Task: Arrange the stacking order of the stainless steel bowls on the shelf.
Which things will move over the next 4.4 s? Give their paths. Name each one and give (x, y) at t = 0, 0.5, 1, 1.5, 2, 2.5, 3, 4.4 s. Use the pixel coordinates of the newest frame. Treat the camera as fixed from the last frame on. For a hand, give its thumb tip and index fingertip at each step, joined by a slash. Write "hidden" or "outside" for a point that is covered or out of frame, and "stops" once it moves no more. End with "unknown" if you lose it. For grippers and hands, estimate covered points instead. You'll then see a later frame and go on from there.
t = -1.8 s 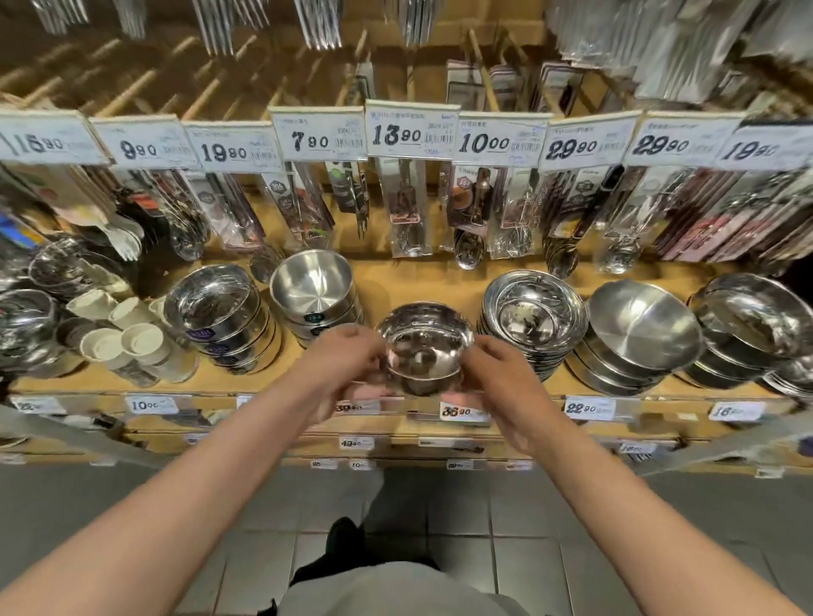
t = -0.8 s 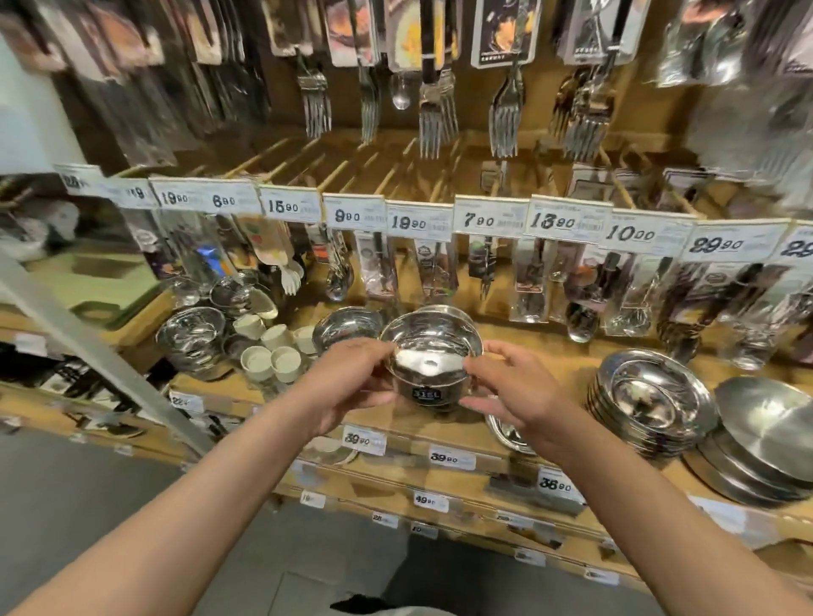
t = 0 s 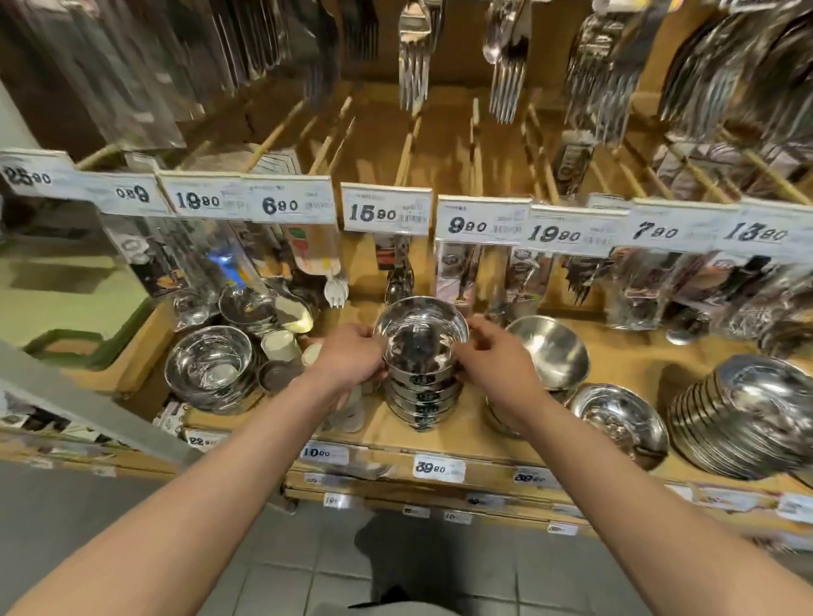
shallow wide-rimmed steel bowl: (617, 425) (617, 425) (617, 425) (617, 425) (619, 426) (654, 464) (810, 385) (792, 400)
left hand: (383, 340)/(391, 347) (391, 348)/(398, 353) (379, 340)/(372, 327) (567, 440)/(569, 436) (609, 452)/(591, 444) (624, 471)/(595, 440) (779, 386)/(767, 375) (781, 410)/(761, 410)
right hand: (452, 342)/(450, 316) (463, 351)/(460, 334) (503, 353)/(502, 335) (689, 449)/(682, 439) (673, 467)/(662, 454) (712, 481)/(713, 452) outside outside

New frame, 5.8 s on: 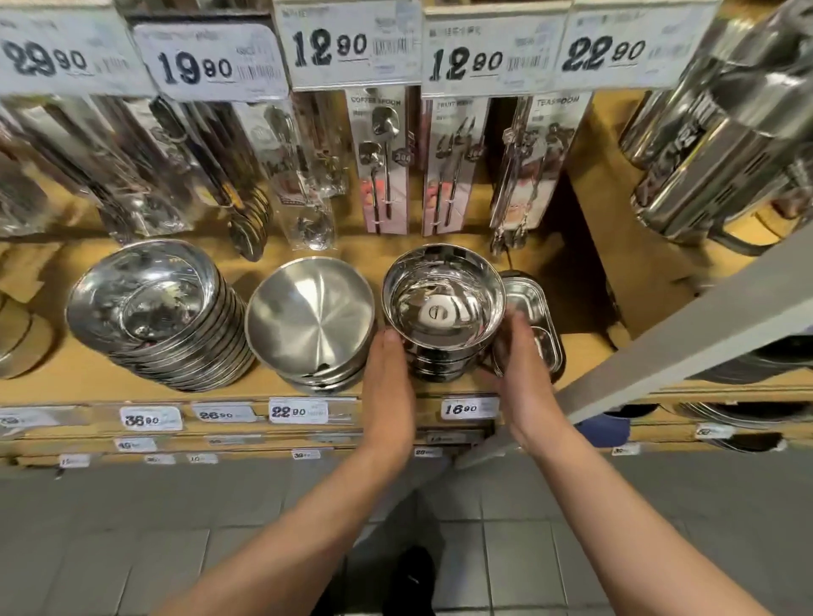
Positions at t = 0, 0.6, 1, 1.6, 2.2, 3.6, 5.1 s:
stack of three polished steel bowls: (443, 309) (445, 329) (443, 333) (440, 348) (446, 364) (35, 336) (48, 326)
left hand: (395, 323)/(403, 311) (381, 327)/(404, 314) (383, 328)/(417, 315) (368, 336)/(413, 324) (354, 361)/(406, 334) outside/(5, 321) outside
right hand: (513, 308)/(489, 299) (514, 317)/(490, 304) (511, 317)/(491, 307) (500, 344)/(493, 323) (536, 347)/(495, 318) (70, 323)/(85, 309) (113, 390)/(121, 381)

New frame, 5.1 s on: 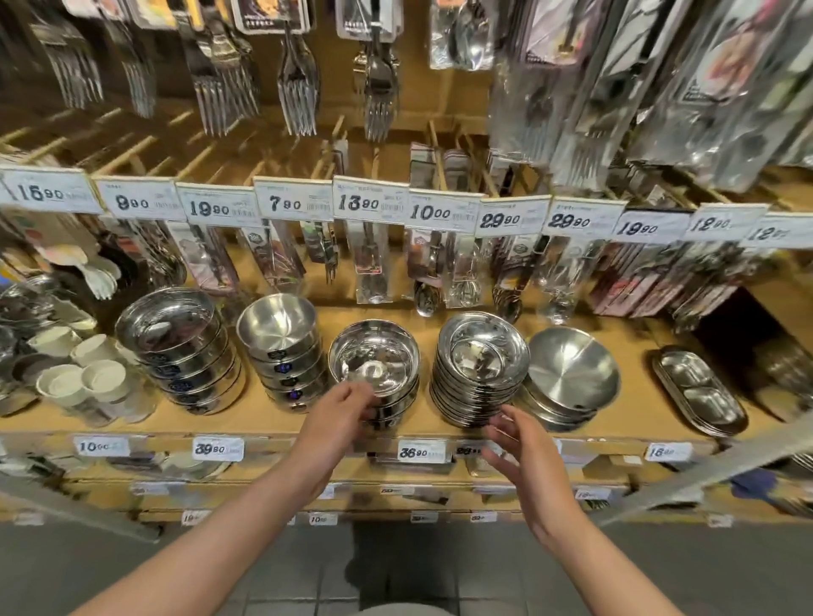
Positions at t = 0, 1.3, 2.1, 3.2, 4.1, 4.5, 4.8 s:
shallow wide-rimmed steel bowl: (483, 349) (485, 359) (550, 400) (697, 368) (676, 339) stops
stack of shallow wide-rimmed steel bowls: (478, 368) (479, 377) (529, 418) (658, 384) (631, 358) (636, 364) (636, 364)
left hand: (369, 385)/(379, 390) (438, 364)/(472, 353) (494, 384)/(511, 380) (647, 353)/(676, 351) (644, 368)/(656, 357) (630, 425)/(646, 428) (528, 391)/(533, 387)
right hand: (508, 412)/(493, 408) (535, 372)/(512, 359) (613, 404)/(570, 391) (730, 377)/(709, 362) (713, 359)/(687, 350) (701, 410)/(678, 403) (624, 386)/(613, 370)

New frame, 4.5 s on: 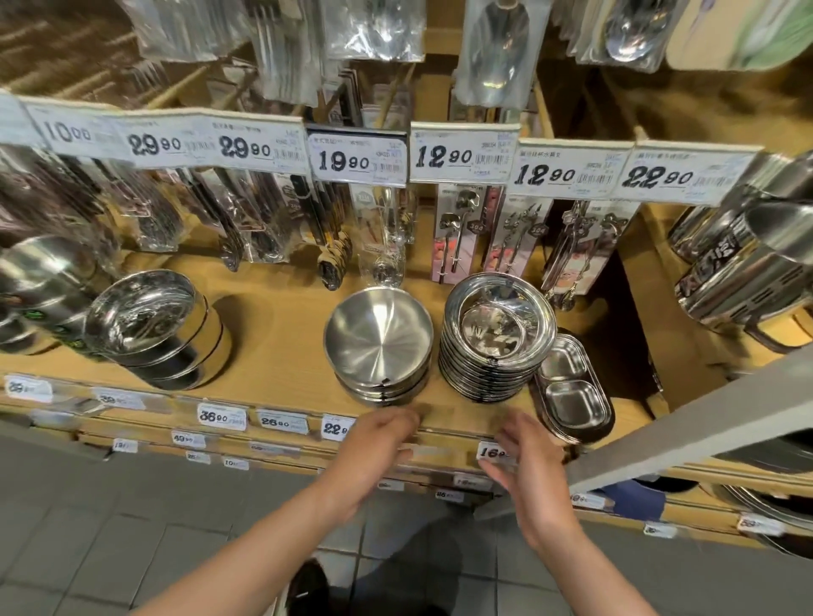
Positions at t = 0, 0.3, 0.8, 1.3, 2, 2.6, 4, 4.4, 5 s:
stack of wide brushed steel bowls: (379, 344) (379, 344) (331, 332) (274, 324) (258, 320) stops
stack of small brushed steel bowls: (53, 290) (53, 290) (53, 290) (53, 290) (53, 290) (53, 290) (40, 289) (38, 285) outside
left hand: (412, 419)/(430, 424) (307, 365)/(323, 362) (284, 318)/(308, 309) (230, 328)/(242, 305) (163, 368)/(184, 359) outside (27, 289)/(62, 287) (28, 284)/(67, 287) outside
right hand: (518, 411)/(505, 399) (429, 372)/(436, 351) (372, 338)/(380, 336) (320, 332)/(322, 324) (293, 331)/(289, 330) (79, 345)/(67, 341) (70, 294)/(131, 292) (69, 288)/(105, 283) outside/(19, 279)

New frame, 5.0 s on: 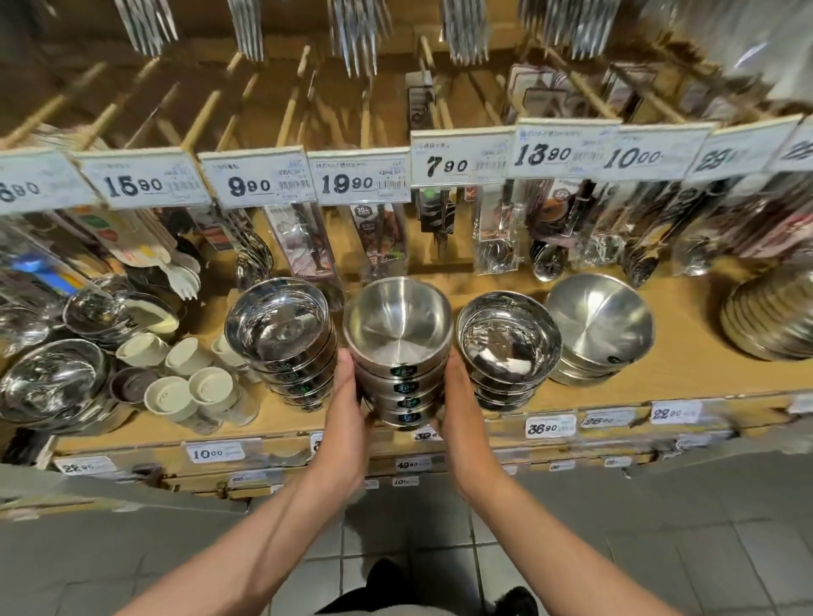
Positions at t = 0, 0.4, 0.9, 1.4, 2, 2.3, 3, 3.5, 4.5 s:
stack of small brushed steel bowls: (399, 351) (494, 396) outside outside (755, 293) (747, 298) (762, 297) stops
left hand: (347, 344)/(375, 329) (421, 370)/(457, 351) (700, 409)/(729, 404) (757, 307)/(797, 306) (689, 284)/(717, 279) (687, 288)/(718, 288) (688, 295)/(742, 295) (692, 300)/(747, 304) (686, 294)/(702, 293)
right hand: (448, 348)/(431, 324) (547, 389)/(513, 353) outside/(774, 408) outside/(783, 320) (760, 294)/(717, 284) (735, 303)/(703, 288) (746, 301)/(710, 303) (737, 312)/(704, 301) (757, 298)/(721, 287)

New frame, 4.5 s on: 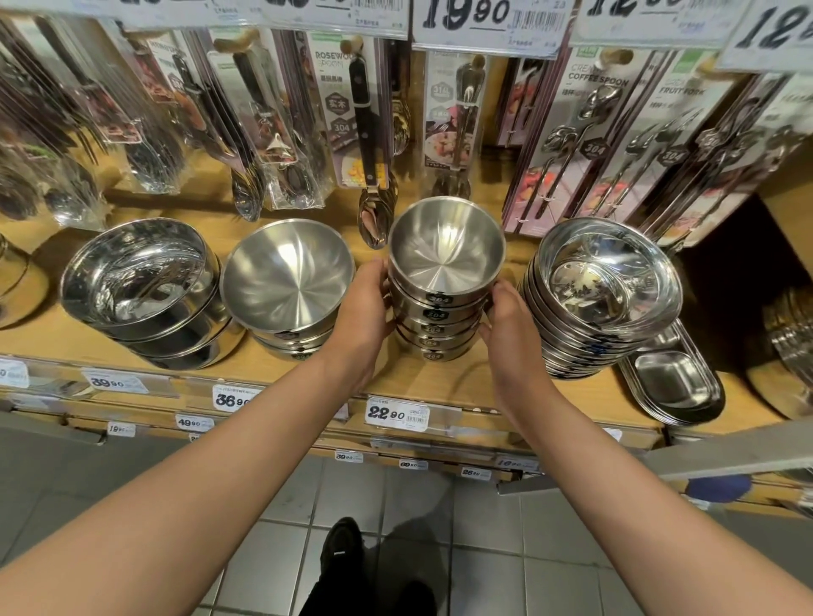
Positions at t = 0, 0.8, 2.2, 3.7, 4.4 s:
left hand: (384, 259)/(420, 264) (396, 254)/(429, 266) (388, 269)/(421, 278) (179, 372)/(215, 378) outside
right hand: (496, 283)/(482, 267) (491, 266)/(461, 253) (492, 284)/(464, 269) (416, 353)/(396, 355) (165, 306)/(162, 311)

